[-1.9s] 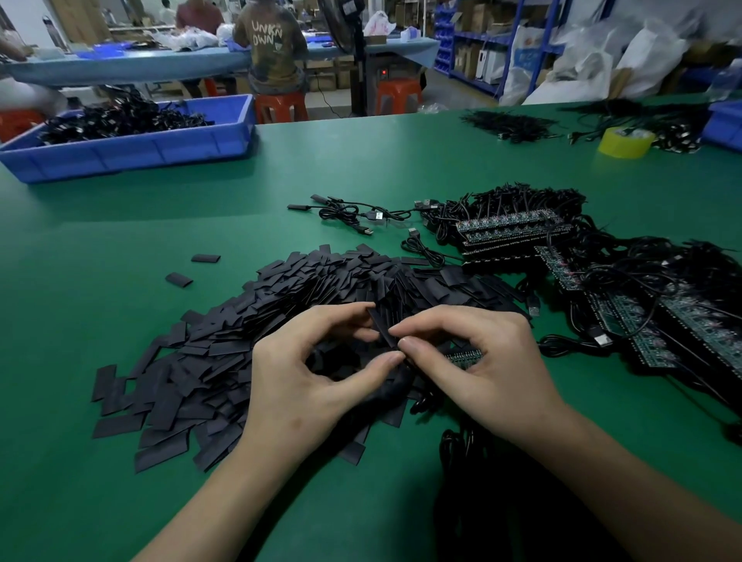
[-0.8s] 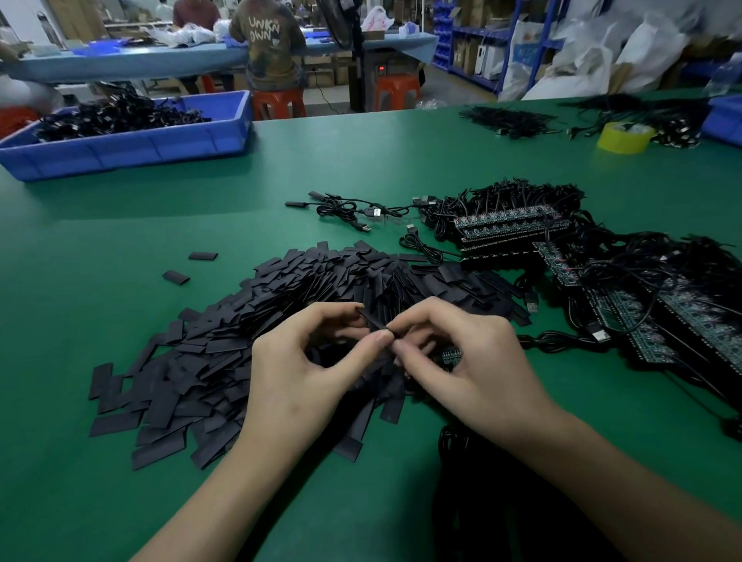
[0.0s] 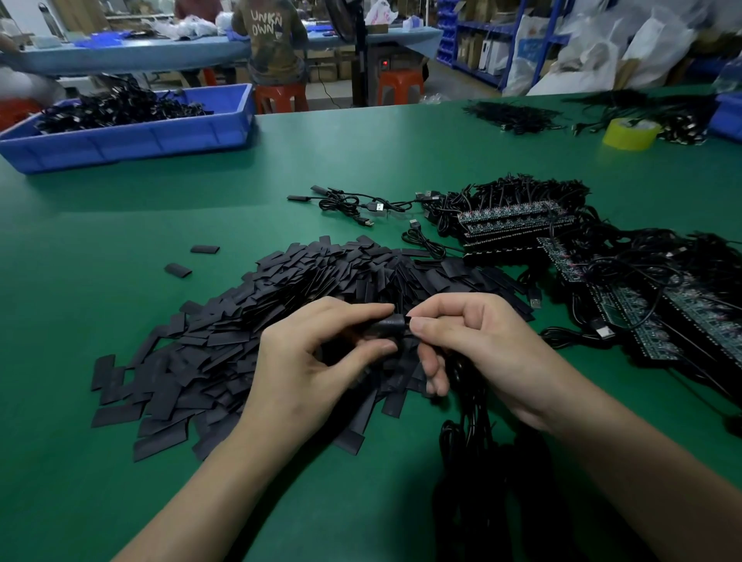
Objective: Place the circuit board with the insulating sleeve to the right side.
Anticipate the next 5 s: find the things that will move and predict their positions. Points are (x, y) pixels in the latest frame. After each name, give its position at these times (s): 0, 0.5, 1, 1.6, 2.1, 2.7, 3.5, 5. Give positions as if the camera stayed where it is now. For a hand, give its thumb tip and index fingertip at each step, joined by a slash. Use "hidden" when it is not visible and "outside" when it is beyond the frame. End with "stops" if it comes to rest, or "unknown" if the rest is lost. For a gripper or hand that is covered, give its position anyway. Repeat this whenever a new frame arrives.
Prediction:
sleeved circuit board with black USB cable: (387, 323) (385, 344) (393, 355) (400, 353) (402, 358) (378, 335) (375, 315) (355, 169)
left hand: (386, 339)/(385, 304) (393, 350)/(398, 327) (400, 363)/(408, 346) (392, 354)/(403, 349) (390, 358)/(401, 353) (382, 342)/(389, 321) (389, 340)/(365, 294) (357, 315)/(348, 279)
right hand: (410, 323)/(405, 334) (418, 333)/(410, 337) (420, 353)/(413, 355) (415, 347)/(408, 346) (419, 349)/(413, 353) (407, 340)/(397, 360) (394, 349)/(398, 351) (367, 182)/(381, 177)

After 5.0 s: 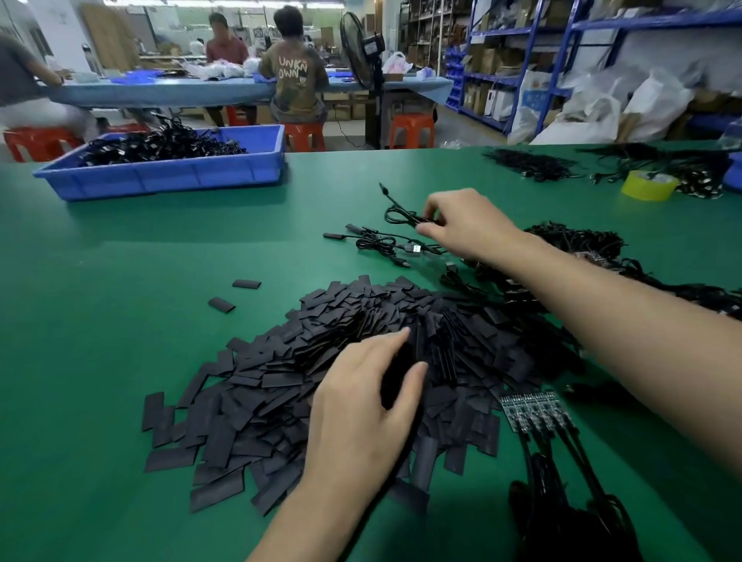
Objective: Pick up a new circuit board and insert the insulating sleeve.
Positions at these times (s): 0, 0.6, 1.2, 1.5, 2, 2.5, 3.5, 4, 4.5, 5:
sleeved circuit board with black USB cable: (408, 216) (376, 244) (381, 251) stops
green circuit board strip with black cables: (536, 410) (536, 410) (534, 416) (530, 384) (490, 382) (544, 400) hidden hidden hidden hidden
small green circuit board with black USB cable: (511, 413) (511, 413) (519, 420) (505, 389) (466, 389) (441, 381) (450, 356) (452, 352) (462, 362) (463, 390)
flat black insulating sleeve: hidden hidden hidden hidden hidden (418, 507) (438, 422) (446, 385) (438, 389) (439, 394)
left hand: (421, 364)/(410, 327) (423, 370)/(420, 352) (494, 392)/(491, 377) (512, 399)/(508, 393) (471, 403)/(465, 401) (460, 389)/(444, 385) (439, 438)/(413, 428) (442, 389)/(442, 371) (423, 388)/(408, 369) (423, 390)/(411, 370)
right hand: (415, 227)/(427, 223) (404, 253)/(407, 250) (531, 433)/(516, 389) (509, 391)/(519, 383) (475, 396)/(469, 384) (527, 412)/(516, 396) (467, 353)/(466, 376) (450, 372)/(447, 389) (484, 352)/(474, 389) (477, 376)/(493, 426)

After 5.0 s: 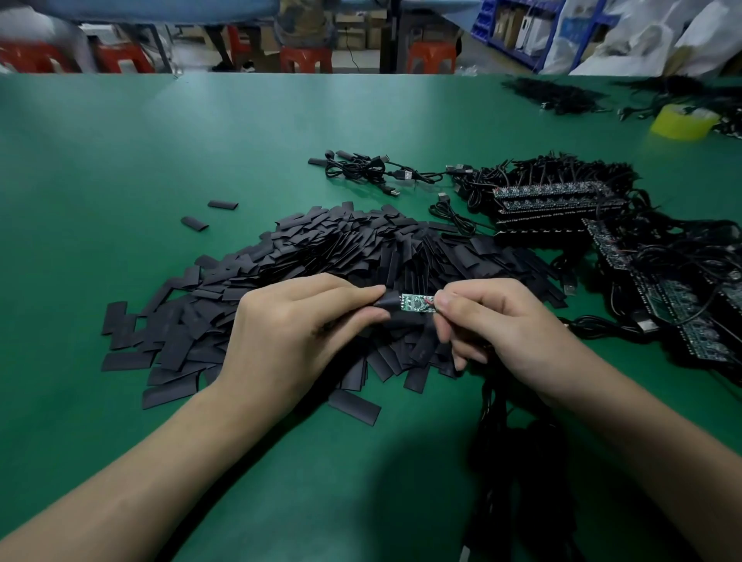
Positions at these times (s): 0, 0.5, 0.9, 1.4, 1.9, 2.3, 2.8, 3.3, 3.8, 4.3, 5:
small green circuit board with black USB cable: (416, 302) (412, 310) (415, 319) (410, 321) (404, 310) (402, 312) (401, 313) (401, 313) (398, 316) (399, 311) (400, 324)
flat black insulating sleeve: (386, 301) (386, 313) (393, 322) (399, 323) (385, 311) (384, 313) (382, 314) (384, 314) (383, 316) (387, 311) (394, 323)
left hand: (379, 305)/(370, 285) (385, 324)/(378, 297) (390, 333)/(388, 296) (396, 329)/(393, 303) (388, 318)/(394, 299) (392, 318)/(396, 298) (392, 319)/(395, 302) (398, 322)/(399, 296) (398, 319)/(398, 301) (399, 320)/(396, 290) (399, 331)/(400, 306)
right hand: (436, 292)/(447, 343) (432, 299)/(441, 348) (428, 307)/(437, 355) (418, 316)/(416, 347) (430, 308)/(423, 304) (428, 313)/(423, 308) (429, 313)/(423, 309) (430, 310)/(425, 308) (428, 309)/(424, 306) (430, 308)/(421, 309) (423, 322)/(411, 323)

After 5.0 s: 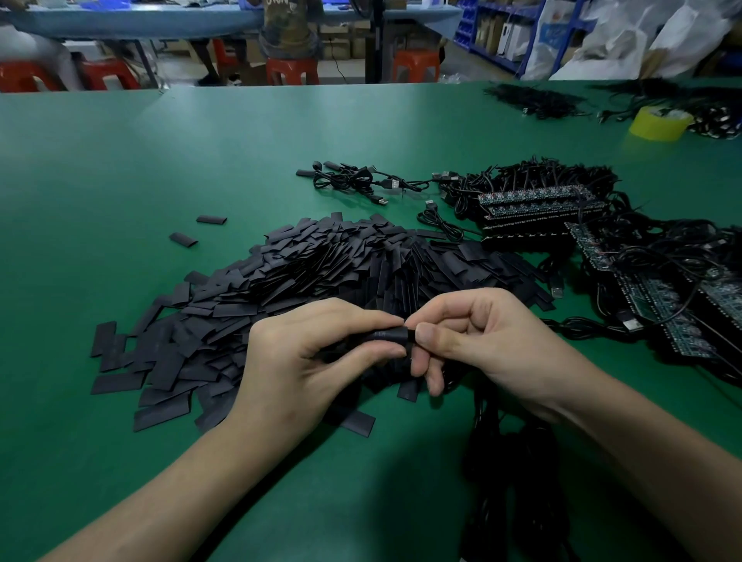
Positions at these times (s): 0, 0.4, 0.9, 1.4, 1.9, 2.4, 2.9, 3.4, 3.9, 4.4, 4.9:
small green circuit board with black USB cable: (392, 335) (392, 333) (388, 303) (392, 309) (395, 317) (403, 322) (394, 309) (393, 303) (389, 315) (396, 323) (381, 299)
flat black insulating sleeve: (385, 336) (385, 335) (388, 303) (392, 309) (395, 317) (403, 322) (394, 309) (393, 303) (389, 315) (396, 323) (381, 299)
left hand: (391, 342)/(392, 317) (392, 338)/(390, 314) (397, 333)/(376, 275) (398, 335)/(384, 275) (403, 341)/(386, 286) (409, 346)/(394, 292) (397, 336)/(384, 280) (402, 332)/(381, 274) (400, 335)/(378, 300) (404, 339)/(382, 310) (393, 319)/(368, 281)
right hand: (414, 332)/(402, 335) (414, 331)/(402, 335) (411, 324)/(411, 315) (415, 328)/(405, 314) (417, 321)/(416, 325) (434, 329)/(431, 338) (419, 331)/(411, 324) (415, 332)/(407, 336) (412, 321)/(412, 318) (430, 324)/(427, 335) (409, 332)/(405, 312)

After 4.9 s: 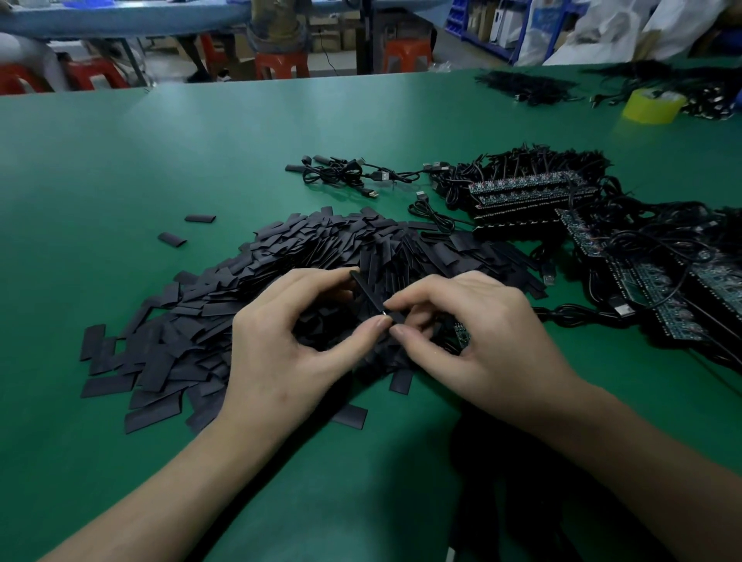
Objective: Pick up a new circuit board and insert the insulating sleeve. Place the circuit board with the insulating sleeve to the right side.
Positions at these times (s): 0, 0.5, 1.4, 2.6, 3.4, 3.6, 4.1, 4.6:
green circuit board strip with black cables: (461, 334) (461, 334) (461, 334) (480, 340) (403, 320) (407, 321) (462, 326) hidden
small green circuit board with black USB cable: (369, 292) (341, 282) (306, 141) hidden hidden hidden hidden hidden
flat black insulating sleeve: (369, 292) (341, 282) (306, 141) hidden hidden hidden hidden hidden
small green circuit board with black USB cable: hidden hidden (442, 329) (467, 344) (379, 325) (381, 326) (369, 326) (376, 304)
left hand: (381, 313)/(355, 275) (350, 290)/(332, 275) (373, 308)/(367, 282) (374, 316)/(378, 301) (392, 339)/(387, 335) (391, 336)/(392, 332) (383, 329)/(377, 325) (379, 328)/(376, 312)
right hand: (398, 325)/(393, 305) (391, 354)/(399, 325) (339, 145)/(346, 158) (467, 340)/(472, 323) (394, 324)/(394, 324) (396, 325)/(391, 323) (441, 325)/(449, 328) (385, 345)/(393, 364)

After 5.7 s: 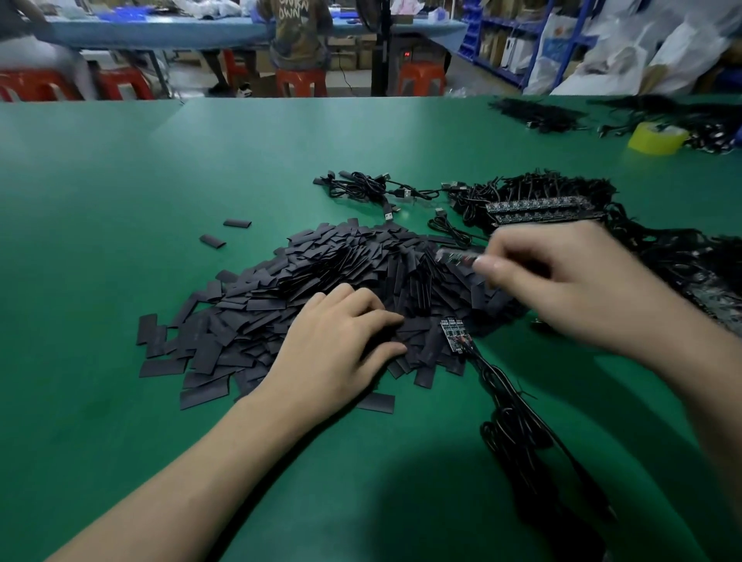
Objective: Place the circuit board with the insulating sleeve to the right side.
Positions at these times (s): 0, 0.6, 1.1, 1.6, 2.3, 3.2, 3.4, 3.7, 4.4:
small green circuit board with black USB cable: (453, 257) (423, 291) (418, 287) (425, 304) (423, 317) (418, 320) (419, 311) stops
flat black insulating sleeve: hidden (410, 317) (410, 311) (396, 304) (402, 320) (406, 322) (399, 312) stops
left hand: (404, 343)/(397, 317) (395, 315)/(400, 318) (404, 317)/(398, 296) (390, 309)/(389, 292) (398, 325)/(395, 304) (409, 328)/(405, 308) (404, 318)/(399, 301) stops
right hand: (475, 260)/(496, 288) (425, 310)/(432, 319) (434, 291)/(426, 318) (444, 290)/(445, 332) (436, 303)/(443, 338) (425, 313)/(422, 343) (434, 310)/(429, 302) (434, 309)/(428, 305) (428, 313)/(426, 305)

